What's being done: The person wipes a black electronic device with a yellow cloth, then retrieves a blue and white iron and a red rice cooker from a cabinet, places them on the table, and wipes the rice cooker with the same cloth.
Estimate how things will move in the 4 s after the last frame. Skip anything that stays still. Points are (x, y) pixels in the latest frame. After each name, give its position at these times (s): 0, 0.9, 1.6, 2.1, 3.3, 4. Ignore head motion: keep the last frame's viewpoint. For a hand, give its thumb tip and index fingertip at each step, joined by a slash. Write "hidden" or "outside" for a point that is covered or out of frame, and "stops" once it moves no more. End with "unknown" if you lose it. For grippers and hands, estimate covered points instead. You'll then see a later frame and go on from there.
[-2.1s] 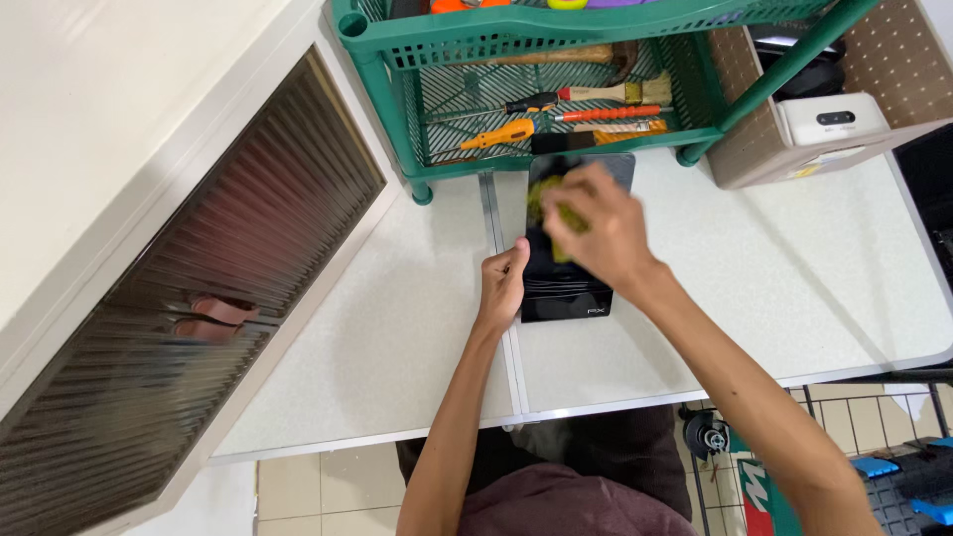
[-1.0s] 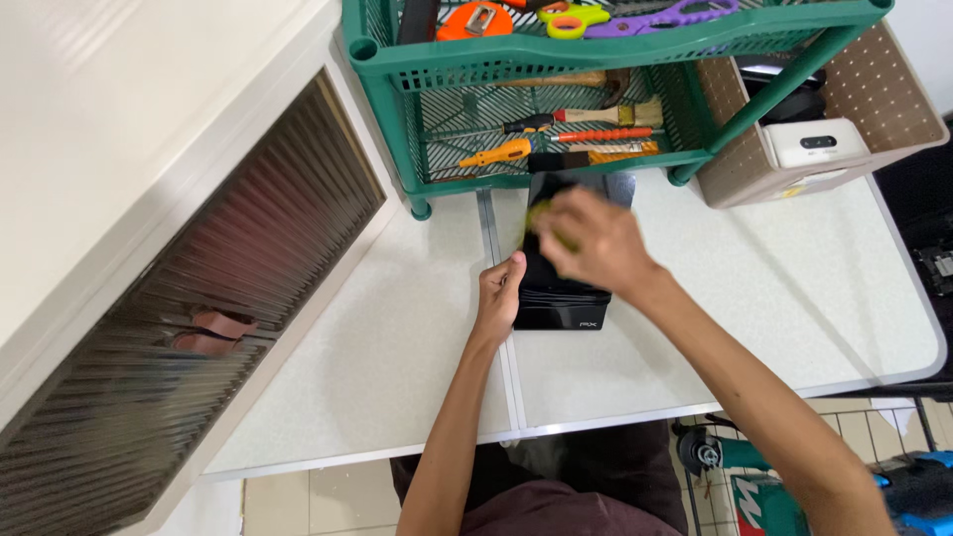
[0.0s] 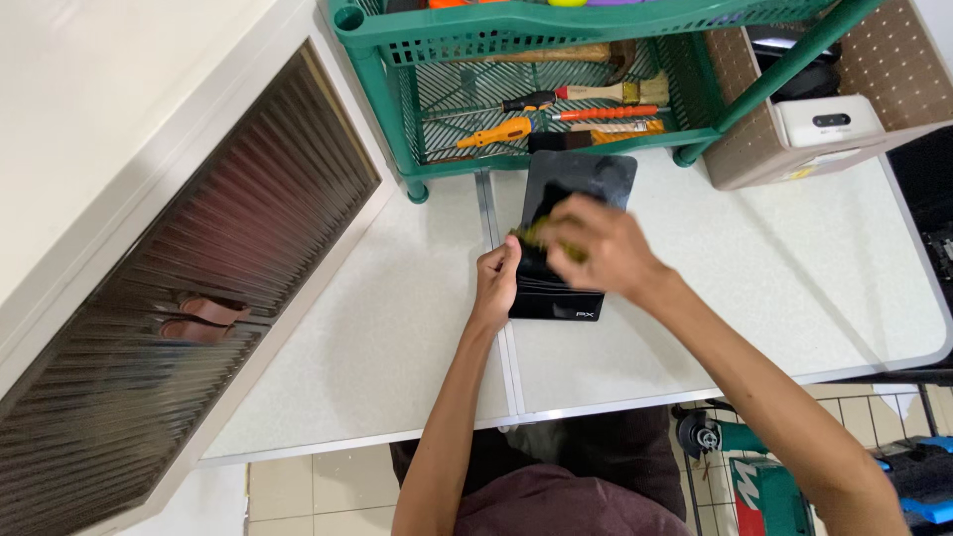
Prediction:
yellow cloth: (551, 241) (538, 265) (547, 252) (542, 270) (547, 249) (538, 260)
left hand: (512, 239)/(504, 275) (479, 238)/(526, 227) (476, 240)/(521, 223) (485, 236)/(517, 223) (509, 234)/(501, 274) (508, 240)/(518, 274)
right hand: (555, 248)/(545, 239) (537, 266)/(527, 258) (541, 250)/(537, 241) (541, 259)/(535, 252) (540, 247)/(544, 246) (537, 261)/(526, 252)

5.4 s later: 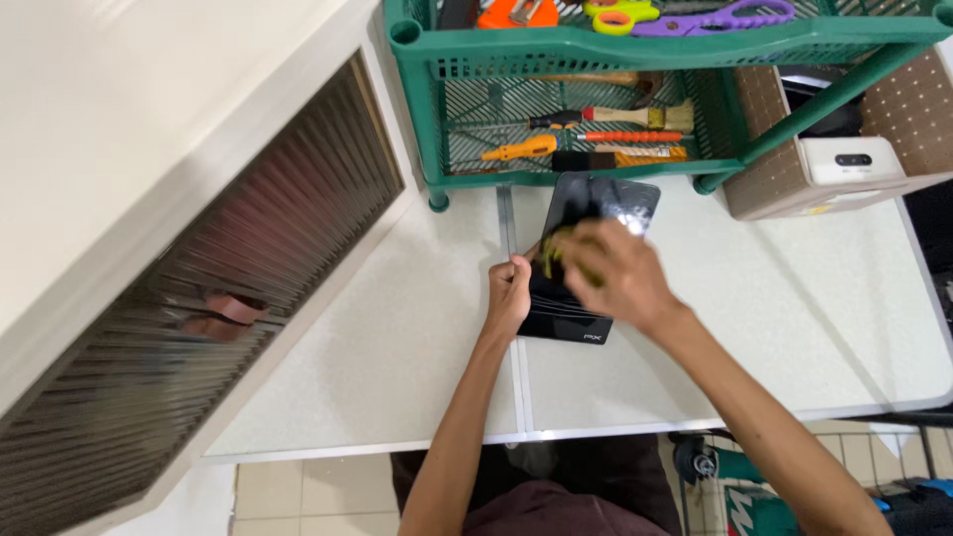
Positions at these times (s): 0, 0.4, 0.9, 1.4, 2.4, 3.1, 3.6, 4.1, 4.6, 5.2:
black electronic device: (585, 259) (592, 261) (587, 260) (587, 260) (587, 262) (583, 256) (578, 256) (571, 250) stops
yellow cloth: (567, 256) (589, 221) (569, 239) (595, 205) (602, 221) (595, 226) (617, 215) (588, 241) (587, 231) (624, 223)
left hand: (521, 246)/(536, 279) (531, 253)/(518, 286) (536, 248)/(521, 284) (553, 262)/(552, 237) (552, 253)/(553, 234) (544, 251)/(543, 234) (544, 252)/(547, 238) (535, 247)/(539, 235) (529, 249)/(537, 241) (526, 244)/(540, 239)
right hand: (570, 258)/(554, 233) (584, 232)/(574, 207) (573, 234)/(558, 215) (579, 216)/(575, 192) (598, 228)/(592, 208) (591, 227)/(587, 202) (612, 209)/(613, 191) (590, 244)/(585, 217) (591, 240)/(582, 222) (626, 217)/(615, 199)

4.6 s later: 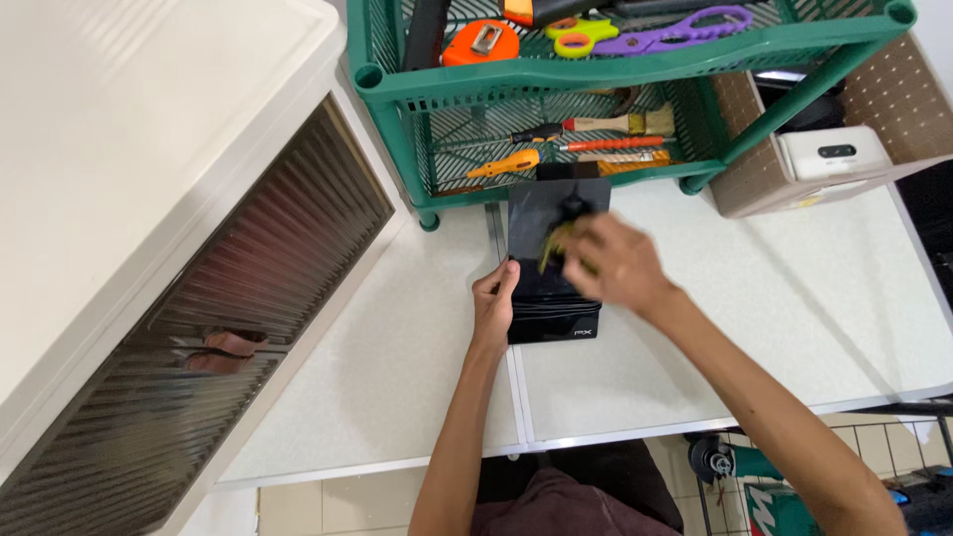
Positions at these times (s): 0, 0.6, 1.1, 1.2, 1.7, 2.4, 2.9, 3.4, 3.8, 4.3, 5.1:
yellow cloth: (564, 244) (599, 234) (577, 270) (591, 230) (589, 278) (570, 257) (613, 270) (562, 282) (624, 280) (587, 273) (605, 265)
left hand: (513, 265)/(521, 256) (510, 260)/(524, 254) (511, 257)/(516, 249) (509, 258)/(520, 250) (510, 258)/(515, 249) (506, 258)/(523, 262) (504, 260)/(515, 246) (508, 260)/(534, 274) (507, 251)/(514, 289) (504, 257)/(512, 292) (499, 257)/(518, 257)
right hand: (569, 252)/(559, 236) (601, 228)/(589, 211) (580, 266)/(563, 259) (592, 250)/(576, 236) (584, 285)/(565, 281) (571, 274)/(547, 258) (599, 287)/(582, 278) (553, 296)/(532, 273) (610, 284)/(596, 268) (589, 274)/(573, 264) (602, 272)/(590, 267)

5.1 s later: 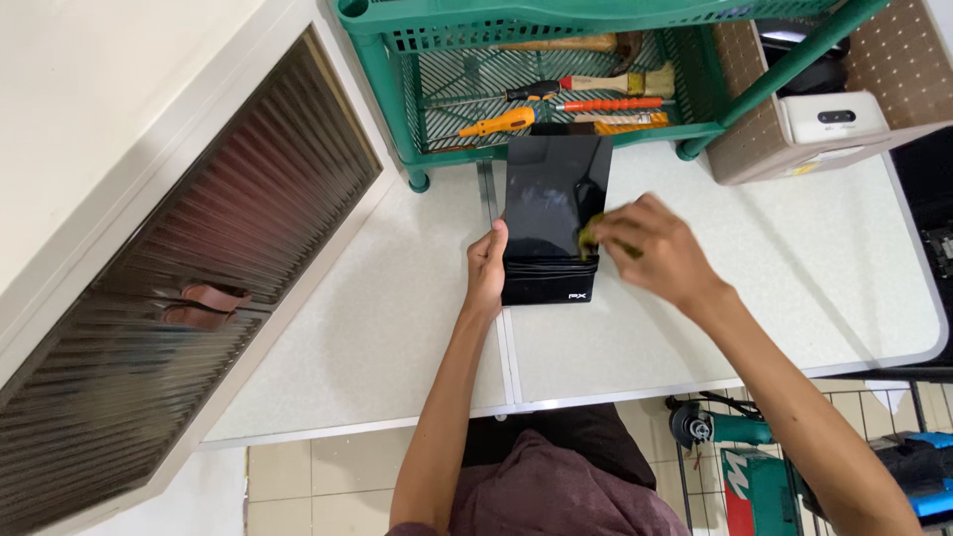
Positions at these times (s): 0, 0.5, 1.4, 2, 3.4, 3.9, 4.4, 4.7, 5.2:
black electronic device: (554, 222) (559, 229) (563, 230) (563, 230) (548, 234) (562, 241) stops
yellow cloth: (606, 238) (571, 258) (540, 246) (557, 240) (596, 238) (588, 232) (615, 192) (618, 183) (548, 197)
left hand: (497, 230)/(517, 231) (507, 225)/(534, 228) (506, 229)/(533, 242) (509, 232)/(534, 242) (514, 233)/(518, 225) (529, 243)/(526, 221) (532, 243)/(527, 217) stops
right hand: (602, 246)/(591, 240) (570, 262)/(559, 251) (541, 254)/(529, 240) (547, 249)/(539, 236) (600, 245)/(587, 230) (590, 233)/(584, 218) (609, 187)/(610, 170) (604, 174)/(607, 162) (540, 197)/(535, 176)

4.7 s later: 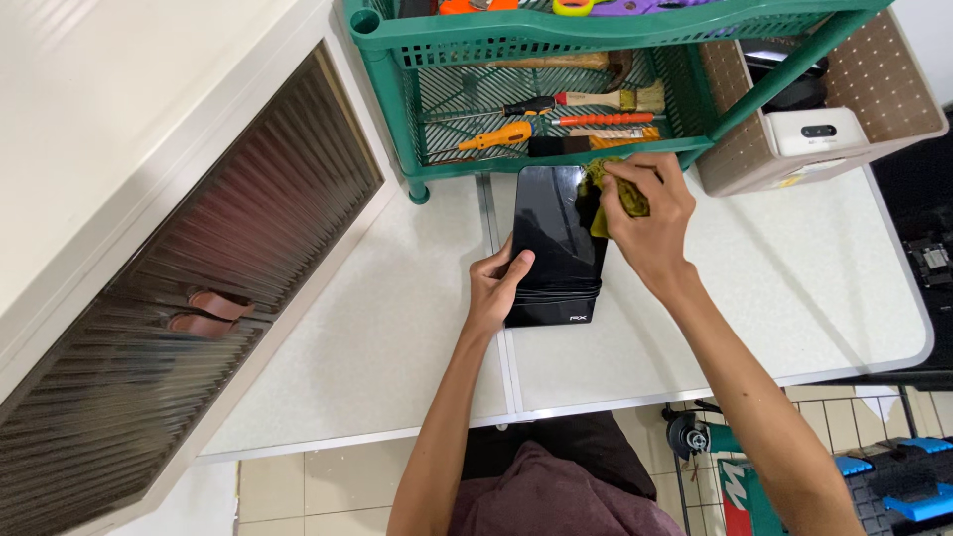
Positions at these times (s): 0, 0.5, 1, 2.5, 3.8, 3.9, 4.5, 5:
yellow cloth: (616, 194) (548, 207) (568, 186) (585, 233) (576, 236) (578, 224) (610, 190) (615, 192)
right hand: (603, 185)/(606, 173) (540, 207)/(535, 187) (557, 181)/(557, 163) (585, 230)/(586, 218) (579, 245)/(570, 227) (584, 231)/(574, 214) (611, 195)/(605, 185) (613, 193)/(602, 176)

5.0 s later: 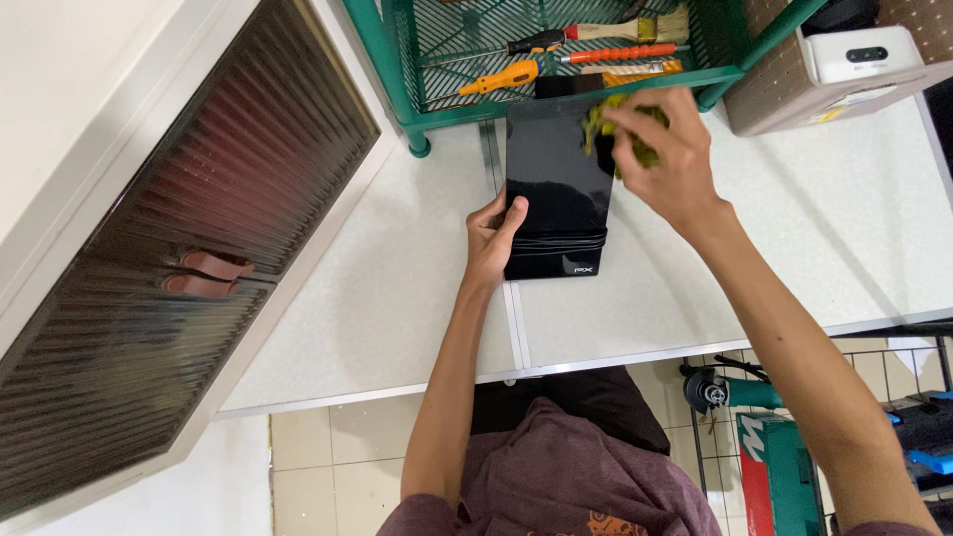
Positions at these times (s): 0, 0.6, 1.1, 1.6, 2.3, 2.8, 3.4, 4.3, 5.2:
yellow cloth: (625, 132) (611, 169) (594, 190) (568, 205) (547, 211) (557, 165) (548, 149) (592, 191) (612, 197)
left hand: (526, 199)/(524, 177) (519, 193)/(518, 174) (518, 191)/(516, 171) (523, 196)/(524, 174) (510, 186)/(520, 223) (510, 187)/(504, 231) (513, 189)/(500, 233) (508, 188)/(503, 233) (502, 188)/(494, 232)
right hand: (624, 134)/(610, 115) (611, 181)/(598, 165) (598, 196)/(583, 177) (577, 209)/(561, 205) (554, 218)/(538, 210) (551, 178)/(541, 161) (543, 153)/(530, 136) (591, 196)/(586, 174) (607, 195)/(595, 184)

